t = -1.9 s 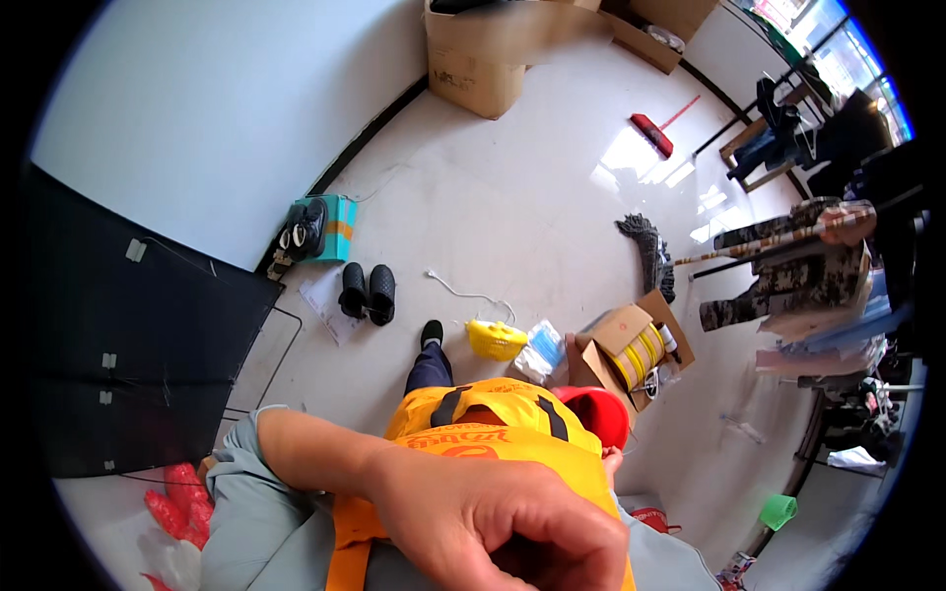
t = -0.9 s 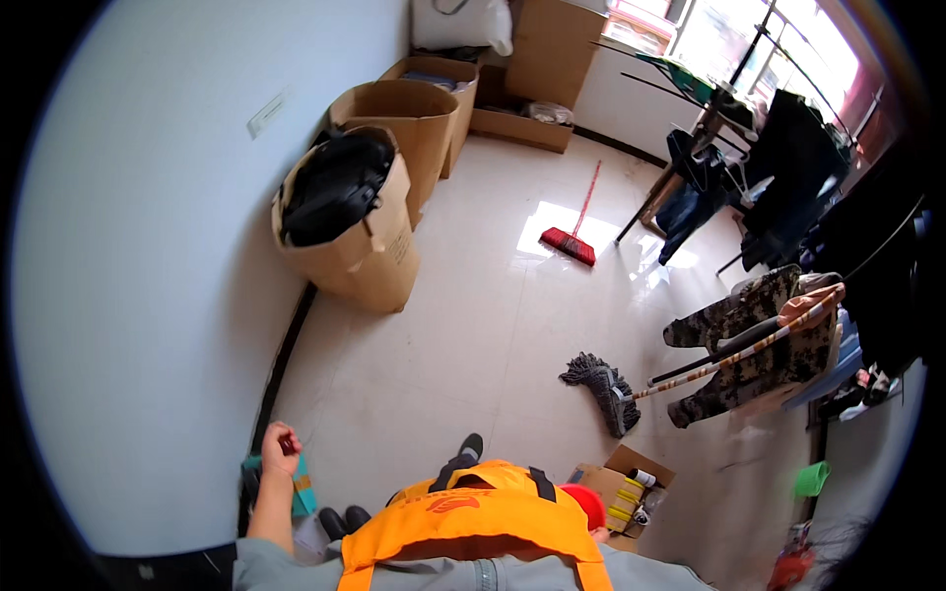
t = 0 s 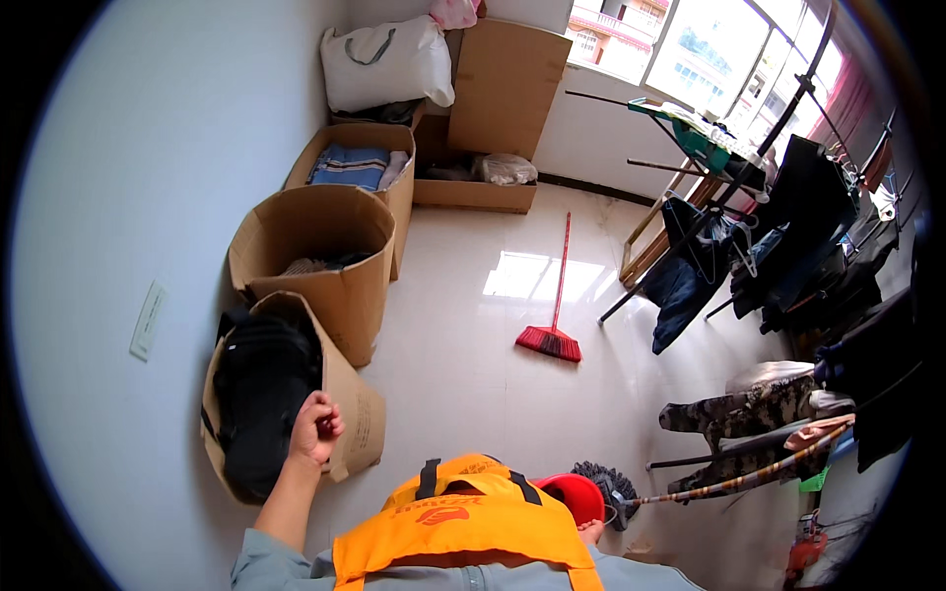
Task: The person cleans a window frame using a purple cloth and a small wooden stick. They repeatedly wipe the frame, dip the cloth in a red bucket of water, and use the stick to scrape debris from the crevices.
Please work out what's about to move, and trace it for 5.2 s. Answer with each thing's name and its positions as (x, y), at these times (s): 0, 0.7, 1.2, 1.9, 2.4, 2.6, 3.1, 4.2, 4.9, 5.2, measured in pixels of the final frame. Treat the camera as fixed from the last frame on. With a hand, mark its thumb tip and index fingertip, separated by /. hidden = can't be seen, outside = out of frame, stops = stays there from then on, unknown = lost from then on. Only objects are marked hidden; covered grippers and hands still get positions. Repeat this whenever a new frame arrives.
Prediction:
red plastic bucket: (572, 499) (560, 374) (543, 315) (481, 299) (510, 292) (525, 268) (543, 256) (571, 183) (548, 172) (548, 172)
small dark red plum: (325, 426) (402, 196) (412, 136) (486, 107) (515, 94) (497, 88) (488, 94) (533, 110) (523, 140) (513, 152)
left hand: (328, 409)/(323, 404) (406, 184)/(406, 182) (420, 129)/(419, 128) (495, 106)/(496, 105) (522, 94)/(523, 94) (503, 88)/(504, 88) (493, 95)/(494, 94) (535, 113)/(535, 112) (523, 145)/(524, 145) (514, 156)/(514, 157)
right hand: (595, 518)/(593, 524) (583, 391)/(581, 395) (556, 313)/(552, 315) (494, 298)/(489, 290) (505, 291)/(499, 287) (524, 264)/(519, 260) (554, 255)/(551, 253) (575, 173)/(576, 174) (564, 208)/(565, 210) (559, 241)/(563, 243)

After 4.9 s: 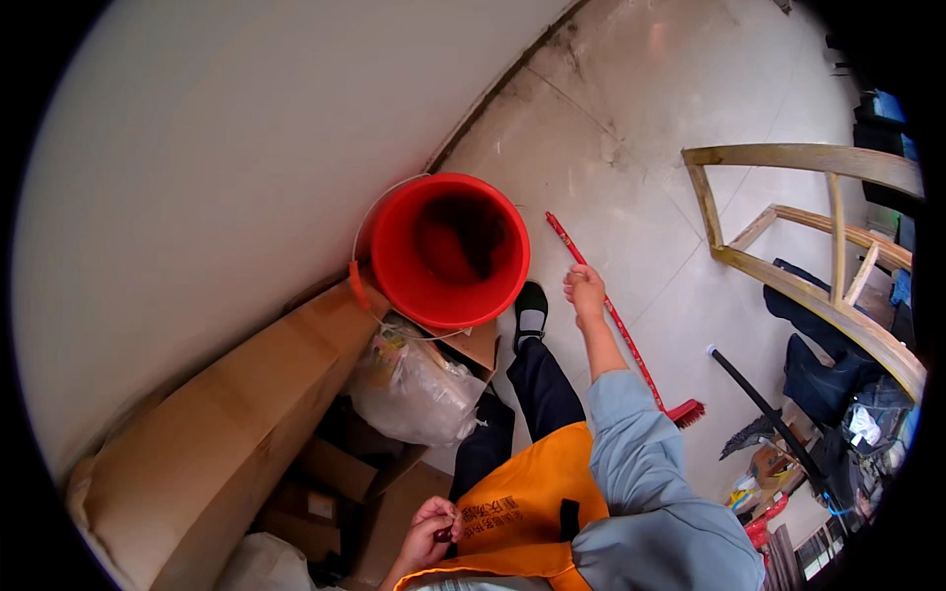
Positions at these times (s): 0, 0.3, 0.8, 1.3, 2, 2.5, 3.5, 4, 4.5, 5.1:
red broom: (627, 338) (618, 315) (608, 352) (789, 208) (747, 85) (783, 111) (814, 140) (732, 370) (737, 487) (769, 368)
small dark red plum: (443, 535) (444, 507) (443, 498) (440, 521) (423, 561) outside hidden hidden hidden hidden
left hand: (448, 517)/(447, 512) (449, 496)/(449, 491) (451, 486)/(452, 483) (453, 506)/(452, 498) (439, 544)/(432, 538) (410, 581)/(400, 574) unknown
right hand: (568, 276)/(570, 267) (587, 277)/(593, 269) (580, 334)/(585, 327) unknown

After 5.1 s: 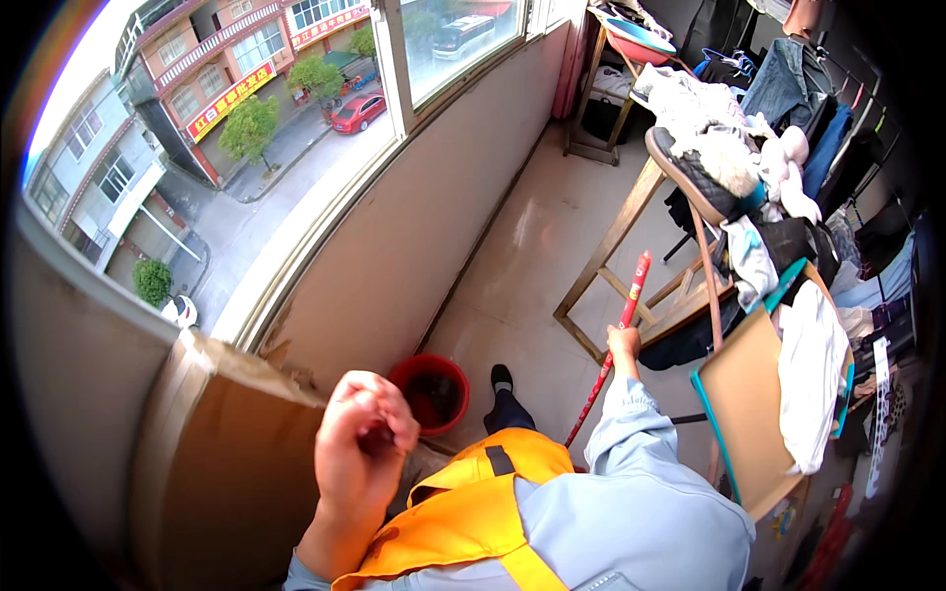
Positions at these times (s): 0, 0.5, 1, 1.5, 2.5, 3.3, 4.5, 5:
red broom: (603, 374) (617, 343) (619, 188) hidden hidden hidden hidden hidden
small dark red plum: (375, 437) (304, 334) (277, 284) (274, 281) (323, 96) hidden hidden hidden
left hand: (372, 405)/(371, 402) (257, 246)/(269, 257) (275, 269)/(276, 277) (276, 272)/(269, 269) (322, 106)/(312, 98) (301, 88)/(304, 82) (282, 252)/(276, 255) (280, 259)/(271, 256)
right hand: (611, 327)/(616, 335) (640, 318)/(647, 325) (453, 208)/(451, 204) (372, 168)/(365, 163) (374, 184)/(368, 180) stops

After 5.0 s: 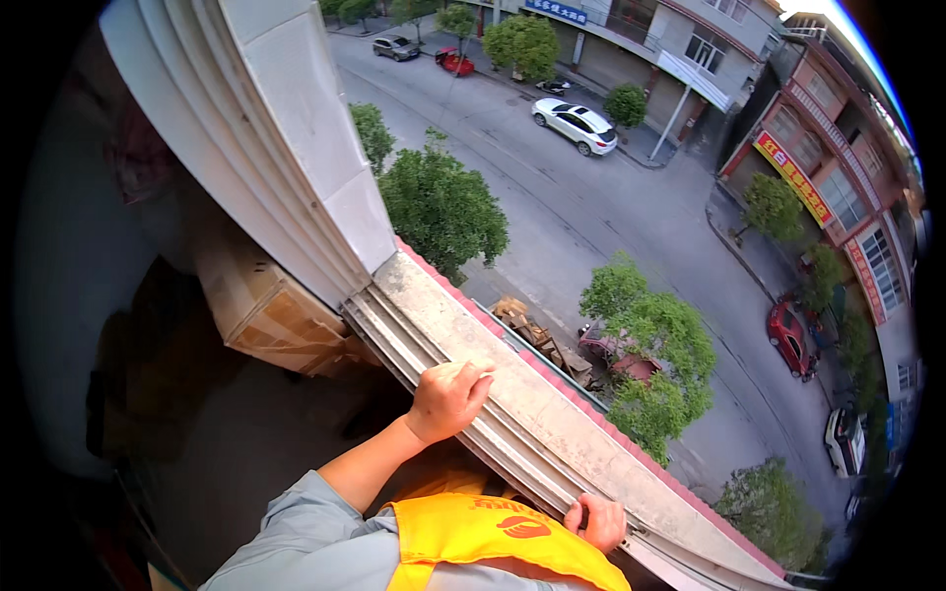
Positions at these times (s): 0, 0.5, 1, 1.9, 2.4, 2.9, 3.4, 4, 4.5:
left hand: (488, 378)/(489, 370) (466, 365)/(471, 360) (471, 351)/(479, 343) (538, 427)/(553, 372) (744, 548)/(782, 475) (755, 551)/(779, 490) (768, 549)/(791, 508) (752, 509)/(776, 461) (775, 479)/(784, 474)
right hand: (578, 504)/(584, 500) (573, 502)/(579, 499) (513, 521)/(509, 514) (526, 529)/(525, 527) (535, 557)/(538, 554) (522, 560)/(522, 558) (584, 557)/(583, 553) outside (672, 561)/(710, 575)

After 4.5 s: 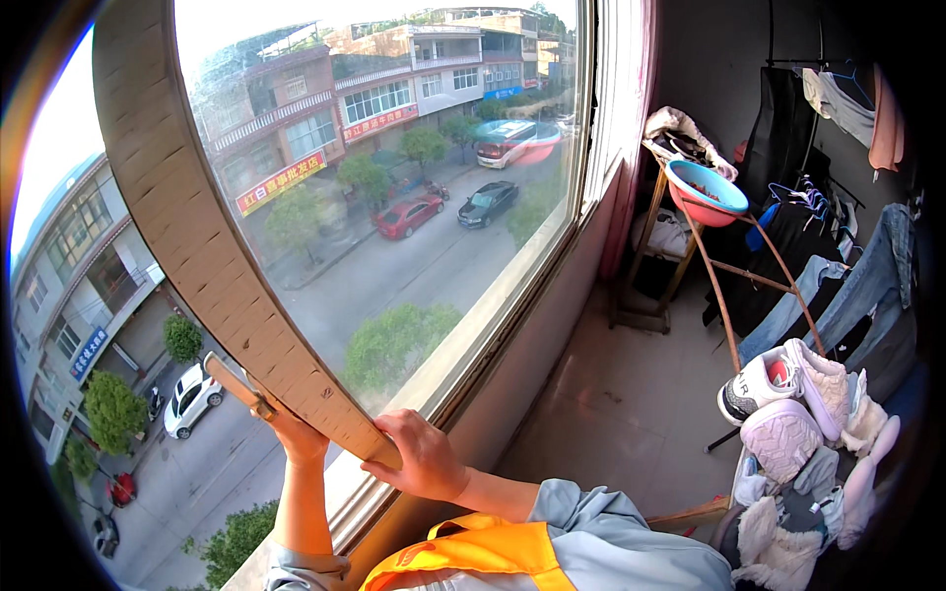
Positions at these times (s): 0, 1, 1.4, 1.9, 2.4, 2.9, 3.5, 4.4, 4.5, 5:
sliding window sash with latch handle: (384, 185) (375, 196) (379, 160) (396, 167) (515, 164) (489, 201) (315, 489) stops
sliding window sash with grey frame: (393, 180) (437, 176) (486, 134) (497, 161) stops
left hand: (258, 397)/(289, 364) (329, 308)/(372, 296) (390, 255)/(423, 252) (275, 327)/(312, 273) (409, 353)/(396, 331) (500, 299)/(506, 274) (280, 542)/(255, 532) outside outside outside
right hand: (367, 462)/(377, 421) (373, 450)/(389, 409) (370, 446)/(386, 406) (375, 441)/(390, 404) (415, 391)/(430, 357) (453, 347)/(466, 315) (392, 438)/(388, 433) (379, 477)/(371, 474) (379, 472)/(371, 470) (379, 457)/(376, 454)

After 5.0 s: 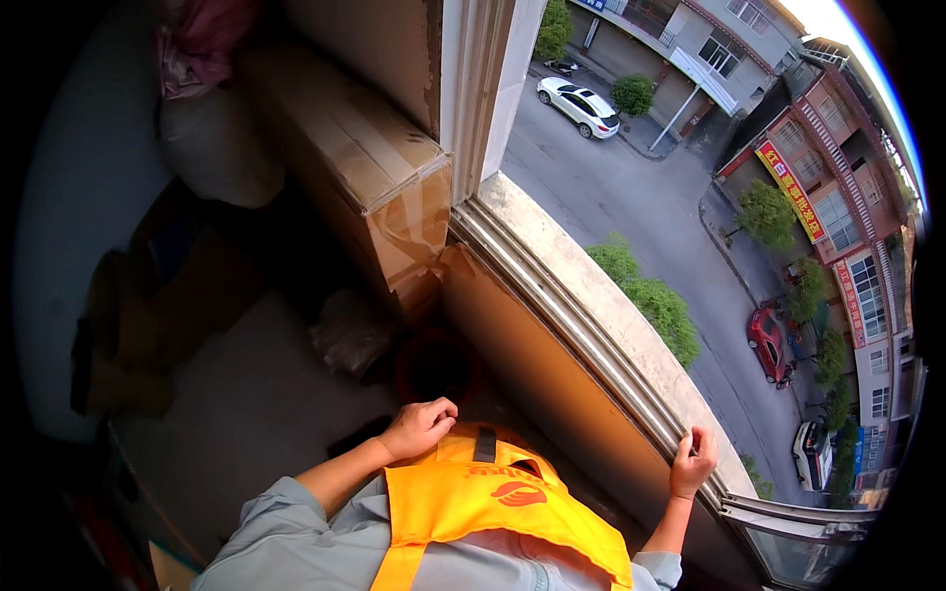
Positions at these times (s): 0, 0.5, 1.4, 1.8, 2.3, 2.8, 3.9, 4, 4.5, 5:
purple cloth: hidden hidden hidden (423, 379) (450, 377) (439, 388) (429, 370) (427, 372) (417, 380) (454, 370)
left hand: (452, 421)/(452, 415) (427, 419)/(426, 413) (366, 447)/(370, 448) (462, 468)/(461, 469) (472, 498)/(468, 493) (533, 493)/(539, 493) (478, 478)/(488, 469) (478, 479)/(489, 470) (432, 428)/(412, 393) (451, 379)/(444, 365)
right hand: (692, 435)/(694, 432) (685, 432)/(696, 418) (475, 420)/(461, 402) (458, 408)/(447, 390) (460, 387)/(450, 373) (463, 387)/(463, 388) (442, 358)/(440, 360) (442, 362)/(440, 363) (440, 375)/(437, 376) (472, 349)/(468, 347)

